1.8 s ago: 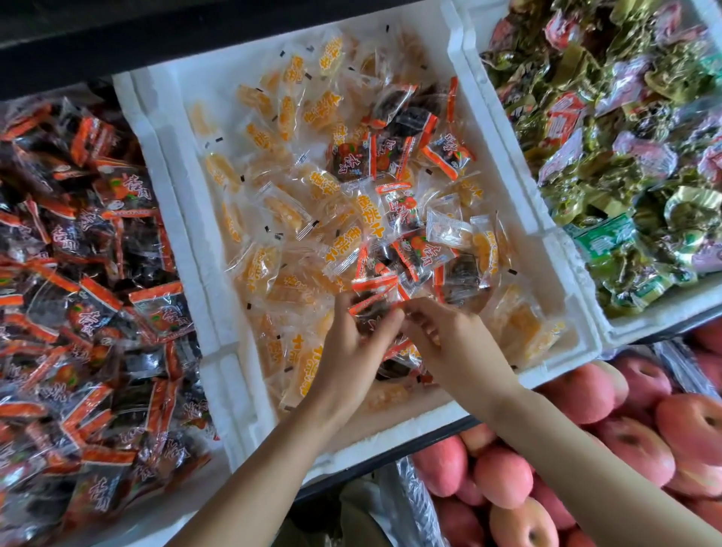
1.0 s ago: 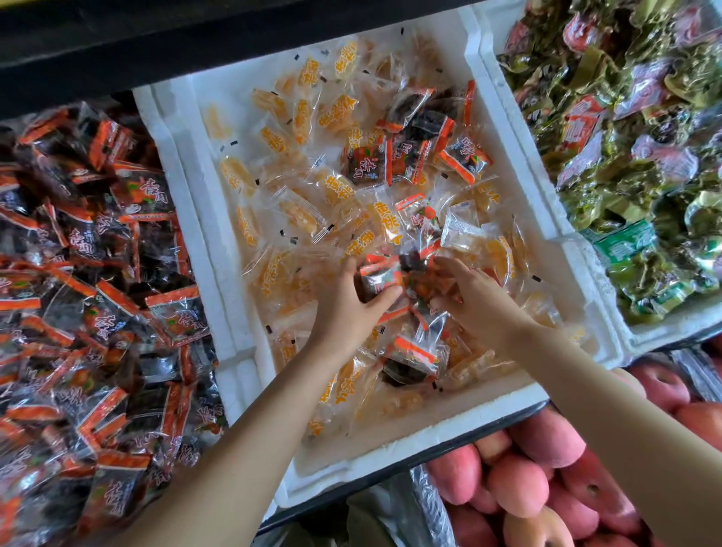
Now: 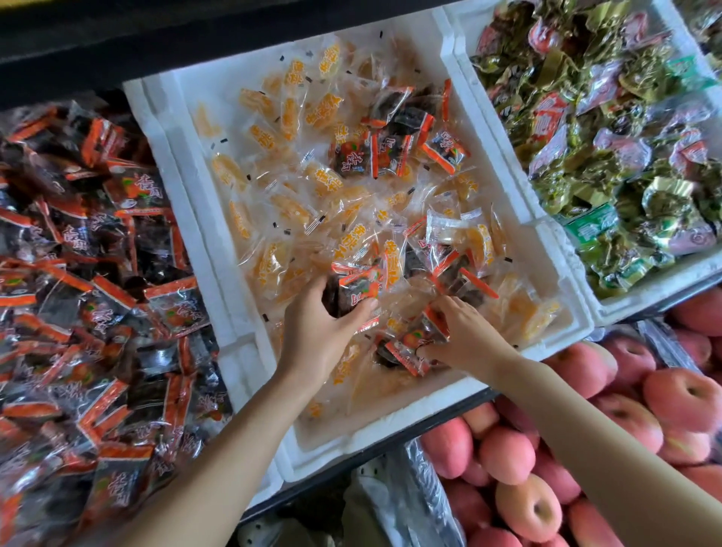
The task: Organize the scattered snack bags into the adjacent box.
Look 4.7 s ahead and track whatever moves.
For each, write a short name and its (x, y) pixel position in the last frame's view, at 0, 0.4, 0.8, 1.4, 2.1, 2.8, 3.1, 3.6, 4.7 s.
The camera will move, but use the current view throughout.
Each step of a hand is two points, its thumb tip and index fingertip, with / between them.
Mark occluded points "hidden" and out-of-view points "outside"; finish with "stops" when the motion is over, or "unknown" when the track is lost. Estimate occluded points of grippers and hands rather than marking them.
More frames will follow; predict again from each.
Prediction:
bunch of orange-edged dark snack bags: (355, 293) (338, 311) (316, 320) (6, 412) (45, 417) hidden hidden hidden hidden
orange-edged dark snack bag: (417, 342) (414, 348) (407, 355) (123, 367) (110, 354) hidden hidden hidden hidden
bunch of orange-edged dark snack bags: (389, 354) (389, 354) (389, 354) (389, 354) (389, 354) (389, 354) (389, 354) (389, 354) (387, 317)
left hand: (372, 299)/(360, 288) (355, 321)/(343, 310) (336, 328)/(324, 311) (9, 414)/(32, 372) (55, 411)/outside (327, 374)/(338, 355) (406, 345)/(416, 308) (354, 312)/(385, 279) (394, 308)/(394, 285)
right hand: (418, 346)/(421, 300) (413, 363)/(407, 297) (410, 358)/(409, 320) (138, 371)/(161, 328) (174, 395)/(146, 362) (431, 338)/(430, 320) (479, 312)/(479, 277) (477, 301)/(484, 281) (488, 295)/(484, 284)

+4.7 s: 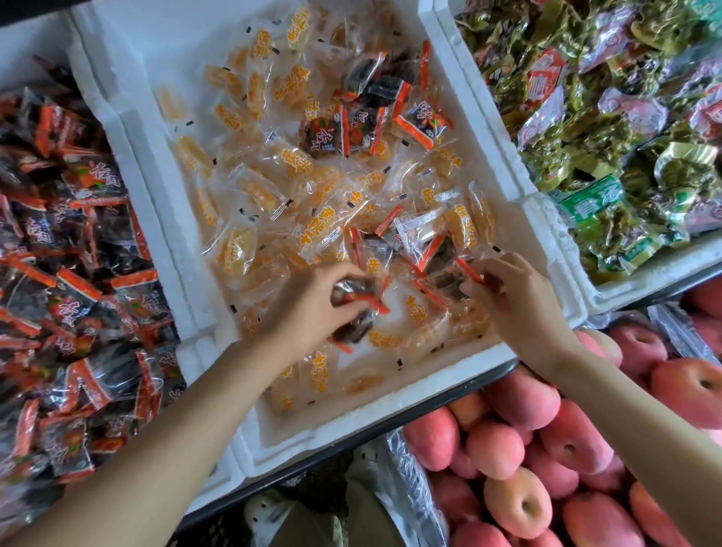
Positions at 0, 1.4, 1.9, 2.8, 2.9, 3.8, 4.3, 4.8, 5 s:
bunch of orange-edged dark snack bags: (355, 307) (301, 276) (306, 277) outside outside outside hidden hidden hidden
orange-edged dark snack bag: (453, 282) (407, 247) (399, 255) (106, 335) (75, 335) (45, 370) hidden hidden hidden
left hand: (361, 297)/(362, 273) (319, 277)/(286, 239) (321, 280)/(294, 241) outside outside outside (128, 341)/(148, 322) (334, 174)/(331, 127) (360, 159)/(342, 107)
right hand: (464, 282)/(461, 270) (400, 254)/(396, 203) (386, 269)/(387, 236) (57, 333)/(98, 298) (26, 327)/(75, 295) (85, 407)/(102, 366) (249, 300)/(250, 287) (412, 151)/(423, 111) (405, 139)/(414, 101)

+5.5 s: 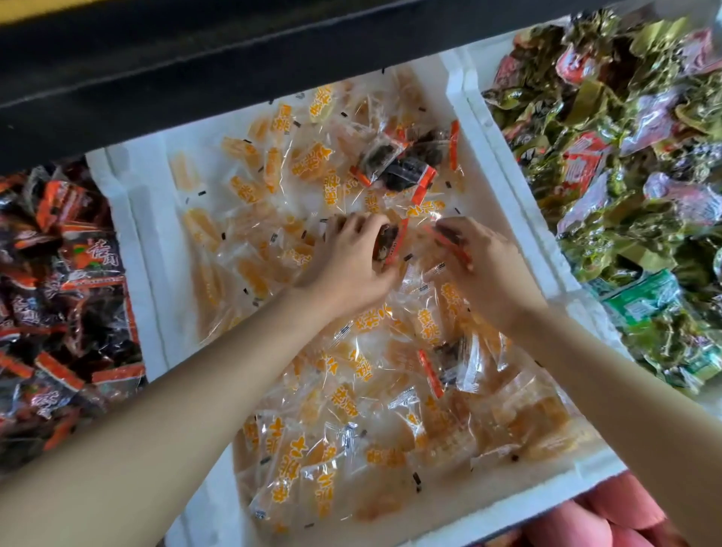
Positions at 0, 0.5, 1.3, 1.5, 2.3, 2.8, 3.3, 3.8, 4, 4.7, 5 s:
bunch of orange-edged dark snack bags: (387, 244) (333, 218) (348, 385) (333, 383) (199, 418) outside outside outside hidden hidden hidden
orange-edged dark snack bag: (453, 240) (461, 278) (377, 407) (361, 403) (238, 441) outside outside hidden hidden hidden hidden
orange-edged dark snack bag: (444, 367) (444, 367) (444, 367) (451, 363) (338, 459) (54, 500) (39, 444) (46, 450) (46, 450) hidden hidden
bunch of orange-edged dark snack bags: (394, 166) (394, 166) (394, 166) (394, 166) (394, 166) (394, 166) (394, 166) (394, 166) (394, 166) (394, 166) (406, 180)
left hand: (392, 259)/(386, 220) (361, 233)/(346, 201) (391, 410)/(373, 355) (375, 407)/(360, 348) (248, 446)/(220, 388) outside outside outside outside (367, 228)/(369, 163) (421, 218)/(408, 148)
right hand: (442, 243)/(435, 220) (459, 275)/(465, 275) (457, 383)/(451, 340) (445, 395)/(467, 334) (303, 475)/(317, 445) (73, 495)/(77, 468) (63, 517)/(30, 461) (87, 521)/(91, 473) (122, 493)/(127, 453) (419, 191)/(438, 146) (416, 172)/(428, 146)

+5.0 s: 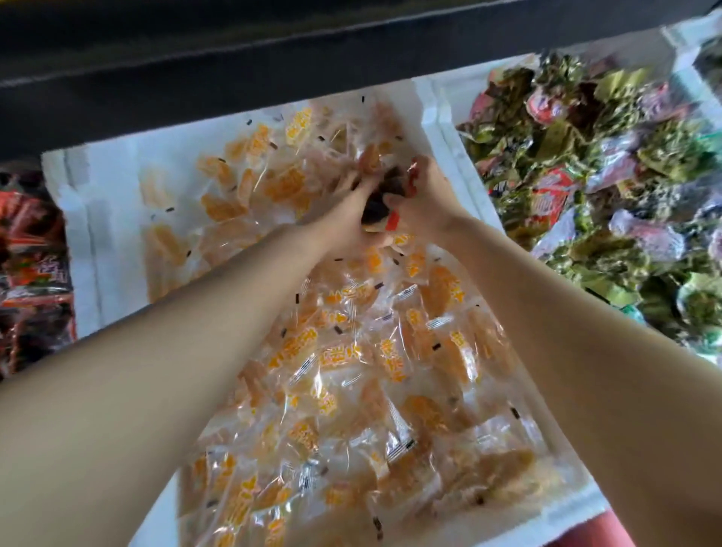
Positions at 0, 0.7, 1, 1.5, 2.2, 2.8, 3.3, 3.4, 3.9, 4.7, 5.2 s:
bunch of orange-edged dark snack bags: (381, 205) (325, 266) (288, 334) (193, 467) outside outside hidden hidden hidden hidden hidden
orange-edged dark snack bag: (406, 180) (420, 240) (351, 369) (236, 497) outside outside hidden hidden hidden hidden hidden
pile of orange-edged dark snack bags: (32, 276) (32, 276) (32, 276) (32, 276) (32, 276) outside (15, 395) (11, 397) outside outside outside
left hand: (394, 243)/(384, 174) (336, 280)/(338, 242) (310, 329)/(309, 301) (210, 469)/(233, 435) outside outside outside outside outside outside outside/(46, 524)
right hand: (391, 198)/(404, 172) (453, 233)/(454, 234) (382, 337)/(383, 343) (265, 434)/(253, 450) outside outside outside outside outside outside (135, 542)/(101, 472)

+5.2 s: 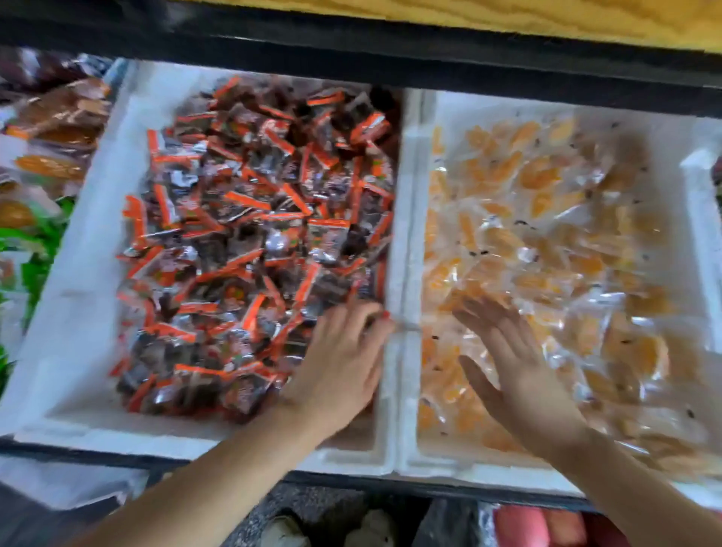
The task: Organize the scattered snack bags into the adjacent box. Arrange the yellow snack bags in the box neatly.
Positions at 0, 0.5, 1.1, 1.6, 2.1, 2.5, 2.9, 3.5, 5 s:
pile of yellow snack bags: (541, 271) (512, 262) (519, 190) (540, 215) (531, 215) (534, 191) (540, 178) (536, 209) (536, 209)
left hand: (376, 359)/(391, 322) (494, 363)/(513, 314) (542, 229)/(541, 188) (539, 296)/(550, 268) (532, 337)/(560, 292) (541, 253)/(565, 208) (541, 238)/(568, 193) (517, 343)/(503, 295) (480, 390)/(536, 375)
right hand: (462, 353)/(455, 304) (548, 377)/(538, 312) (547, 234)/(559, 186) (574, 326)/(591, 257) (582, 359)/(594, 286) (566, 259)/(577, 207) (572, 235)/(583, 179) (519, 394)/(516, 324) (558, 468)/(545, 396)

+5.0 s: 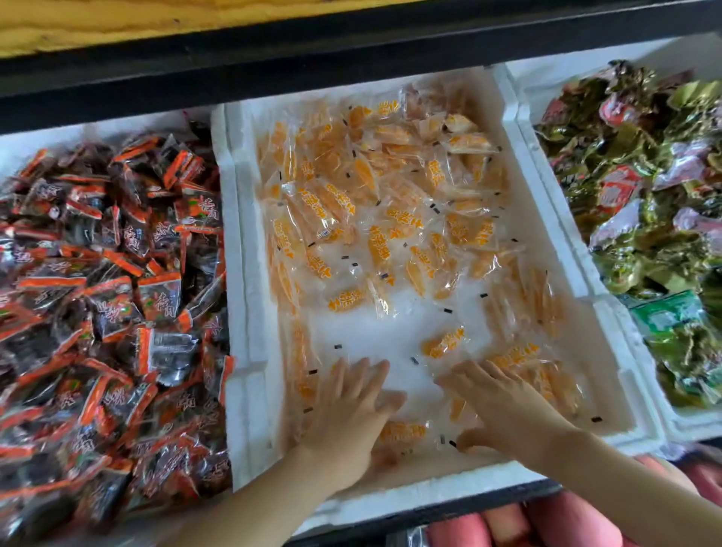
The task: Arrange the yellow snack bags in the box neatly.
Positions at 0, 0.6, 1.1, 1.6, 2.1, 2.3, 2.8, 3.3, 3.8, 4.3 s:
yellow snack bag: (403, 432) (385, 384) (358, 375) (317, 362) hidden hidden hidden hidden hidden hidden
yellow snack bag: (459, 406) (443, 411) (398, 418) (376, 423) (362, 433) (373, 427) (378, 427) hidden hidden hidden
yellow snack bag: hidden hidden hidden hidden (400, 441) (422, 388) (413, 414) (415, 420) (410, 424) hidden
yellow snack bag: (444, 343) (444, 343) (444, 343) (444, 343) (444, 343) (444, 343) (444, 343) (442, 328) (438, 403) (440, 414)
yellow snack bag: (517, 356) (517, 356) (517, 356) (517, 356) (517, 356) (517, 356) (517, 356) (517, 356) (517, 356) (495, 353)
left hand: (360, 409)/(414, 373) (397, 390)/(385, 350) (329, 380)/(338, 344) (289, 377)/(298, 340) (362, 397)/(383, 364) (373, 409)/(388, 360) (370, 415)/(387, 381) (390, 425)/(419, 399) (394, 402)/(428, 376) (415, 402)/(466, 393)
right hand: (453, 469)/(434, 392) (431, 385)/(447, 377) (391, 399)/(398, 399) (371, 403)/(363, 367) (385, 430)/(369, 421) (407, 400)/(420, 377) (415, 411)/(433, 392) (441, 350)/(441, 312) (448, 392)/(446, 366) (476, 368)/(489, 332)

